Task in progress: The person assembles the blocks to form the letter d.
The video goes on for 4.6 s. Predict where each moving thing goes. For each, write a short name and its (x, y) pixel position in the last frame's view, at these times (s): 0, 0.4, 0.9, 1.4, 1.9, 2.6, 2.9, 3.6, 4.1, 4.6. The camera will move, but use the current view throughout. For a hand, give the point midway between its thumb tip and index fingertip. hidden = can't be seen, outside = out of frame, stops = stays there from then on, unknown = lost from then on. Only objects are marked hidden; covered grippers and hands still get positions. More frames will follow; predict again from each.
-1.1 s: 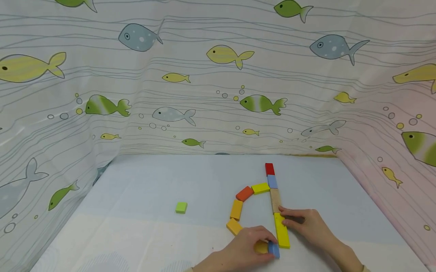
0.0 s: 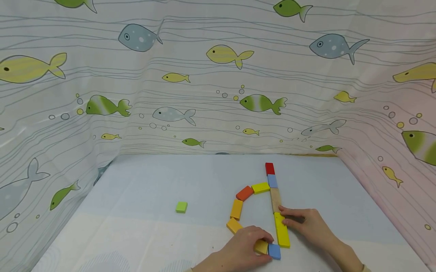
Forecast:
light green square block: (181, 207) (181, 207) (181, 207) (181, 207) (181, 207) (181, 207) (182, 207) (218, 217) (246, 229) (267, 240)
left hand: (270, 252) (269, 250) (244, 232) (206, 217) (175, 209) (177, 207) (178, 208) (214, 218) (243, 232) (264, 240)

